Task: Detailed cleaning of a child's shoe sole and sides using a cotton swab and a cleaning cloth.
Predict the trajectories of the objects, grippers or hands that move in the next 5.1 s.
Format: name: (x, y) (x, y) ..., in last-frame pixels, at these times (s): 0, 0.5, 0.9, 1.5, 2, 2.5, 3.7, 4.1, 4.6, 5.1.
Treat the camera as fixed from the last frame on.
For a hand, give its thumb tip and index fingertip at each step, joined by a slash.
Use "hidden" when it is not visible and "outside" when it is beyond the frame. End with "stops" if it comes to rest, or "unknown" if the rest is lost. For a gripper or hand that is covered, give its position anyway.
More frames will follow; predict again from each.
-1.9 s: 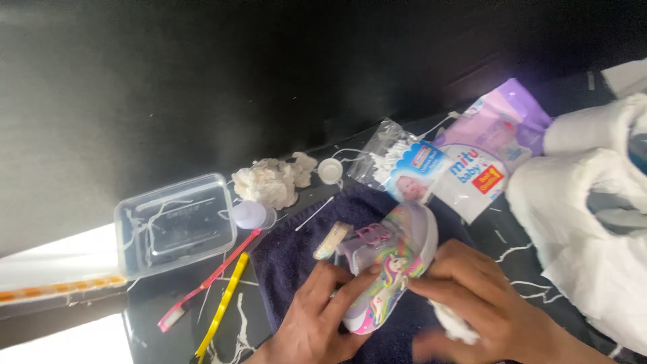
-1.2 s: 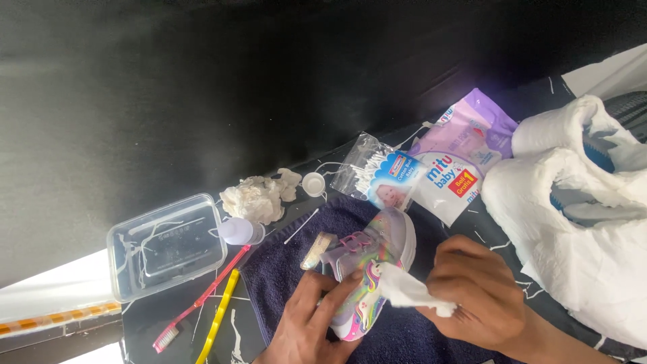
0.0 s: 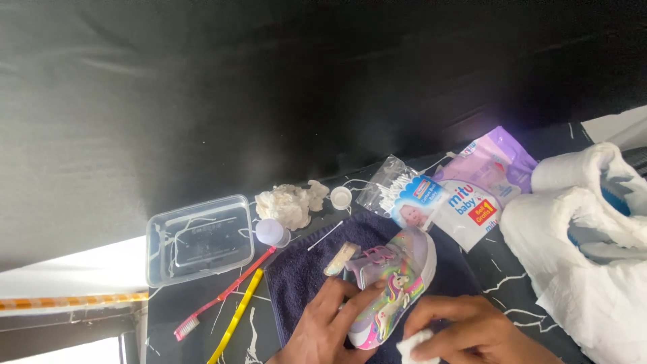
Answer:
crumpled white cleaning wipe: (417, 348) (436, 295) (448, 295) (429, 274) (400, 332) (408, 309) (417, 322) (433, 317) (422, 309) (409, 311)
right hand: (425, 362)/(418, 362) (435, 295)/(442, 298) (440, 290)/(442, 308) (411, 309)/(401, 303) (411, 322)/(396, 328) (402, 320)/(396, 301) (417, 320)/(413, 316) (429, 306)/(423, 297) (401, 320)/(402, 318) (410, 313)/(411, 312)

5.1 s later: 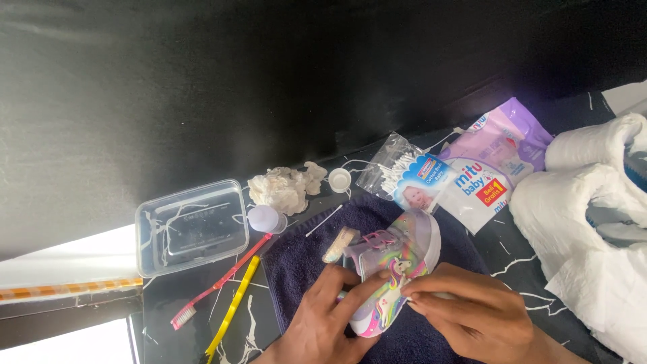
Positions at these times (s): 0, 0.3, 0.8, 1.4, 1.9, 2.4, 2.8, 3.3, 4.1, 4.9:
crumpled white cleaning wipe: (412, 298) (412, 289) (412, 295) (447, 299) (460, 298) (442, 280) (398, 331) (382, 302) hidden (383, 307)
left hand: (382, 314)/(386, 274) (384, 313)/(387, 273) (383, 313)/(386, 273) (381, 313)/(386, 275) (381, 317)/(385, 275) (379, 316)/(385, 275) (382, 319)/(380, 278) (379, 313)/(380, 276) (379, 311)/(374, 267) (373, 317)/(381, 276)
right hand: (414, 300)/(416, 299) (414, 295)/(411, 291) (408, 303)/(409, 290) (437, 310)/(416, 262) (462, 288)/(436, 272) (441, 302)/(427, 299) (399, 344)/(383, 338) (401, 301)/(395, 308) (410, 326)/(391, 303) (386, 301)/(394, 313)

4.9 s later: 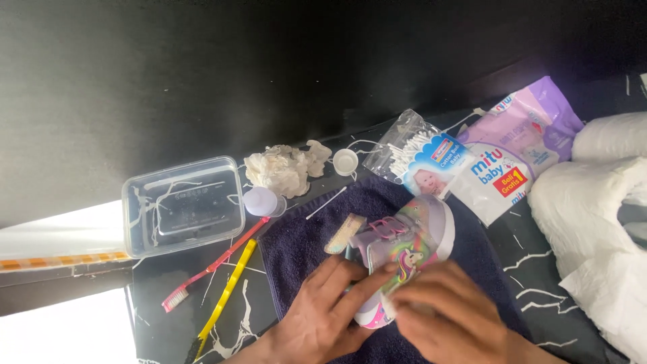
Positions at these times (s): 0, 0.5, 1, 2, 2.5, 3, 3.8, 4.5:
crumpled white cleaning wipe: (390, 305) (406, 288) (404, 286) hidden hidden (402, 296) (386, 315) (388, 315)
right hand: (394, 299)/(402, 312) (419, 283)/(419, 282) (405, 311)/(403, 304) (404, 343)/(386, 322) (398, 341)/(383, 332) (410, 292)/(410, 300) (395, 331)/(383, 321) (392, 325)/(388, 315)

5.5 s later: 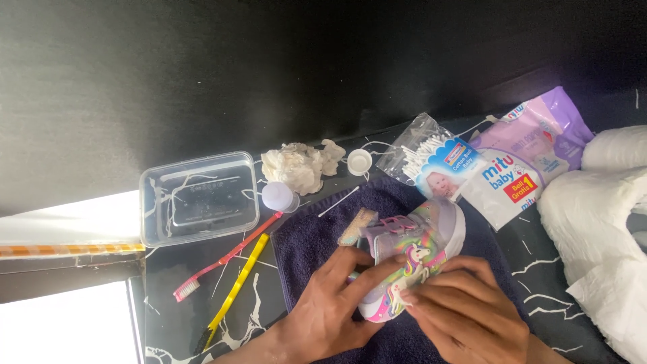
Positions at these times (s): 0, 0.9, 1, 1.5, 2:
child's lilac unicorn sneaker: (411, 256) (409, 257) (408, 257) (425, 262) (416, 261)
crumpled white cleaning wipe: (402, 295) (488, 264) (488, 267) (463, 244) hidden
left hand: (394, 303)/(399, 261) (382, 311)/(398, 259) (381, 311)/(398, 258) (405, 333)/(419, 280) (399, 315)/(385, 261)
right hand: (406, 300)/(409, 300) (487, 269)/(508, 269) (487, 270)/(507, 273) (474, 250)/(477, 255) (425, 339)/(420, 329)

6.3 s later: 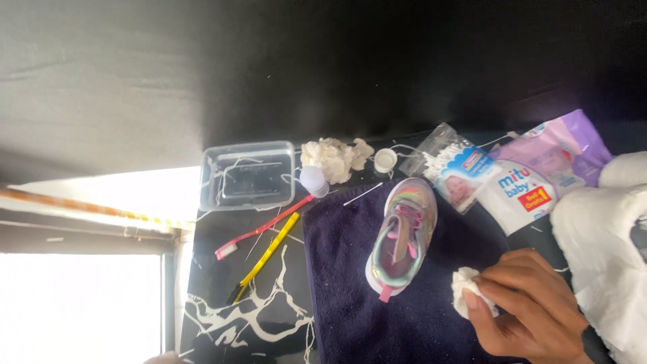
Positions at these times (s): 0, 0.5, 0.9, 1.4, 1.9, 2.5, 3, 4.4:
child's lilac unicorn sneaker: (402, 237) (402, 237) (402, 237) (402, 233) (409, 293) (383, 259) (393, 265) (399, 256)
crumpled white cleaning wipe: (469, 291) (463, 291) (463, 288) (456, 289) (497, 295) (442, 256) (423, 267) hidden
right hand: (466, 285)/(476, 285) (457, 282)/(465, 282) (458, 279)/(465, 279) (453, 283)/(459, 284) (508, 289)/(518, 289) (441, 268)/(442, 264) (429, 279)/(416, 275) (401, 322)/(393, 316)

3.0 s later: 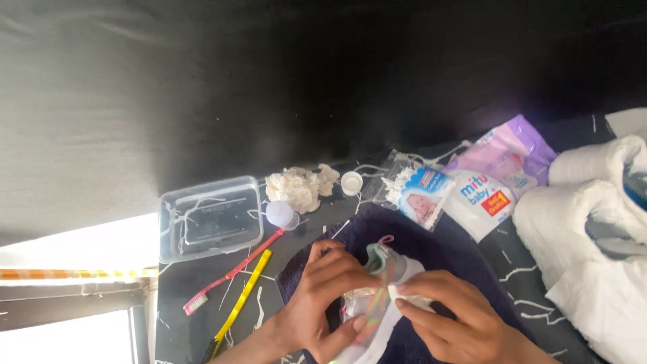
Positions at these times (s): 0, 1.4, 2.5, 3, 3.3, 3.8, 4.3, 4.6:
child's lilac unicorn sneaker: (376, 303) (381, 286) (387, 282) (383, 280) (377, 275) stops
crumpled white cleaning wipe: (406, 296) hidden (446, 259) (412, 269) (430, 256) (372, 320) (377, 327) (379, 331)
left hand: (364, 317)/(383, 286) (369, 345)/(386, 278) (382, 323)/(407, 294) (391, 356)/(392, 270) (387, 337)/(376, 253) (376, 328)/(370, 250) (383, 327)/(374, 253) (371, 323)/(376, 258)
right hand: (414, 308)/(401, 305) (394, 357)/(384, 353) (430, 263)/(425, 259) (420, 275)/(415, 271) (418, 263)/(414, 255) (384, 341)/(380, 334) (401, 333)/(384, 316) (372, 345)/(368, 332)

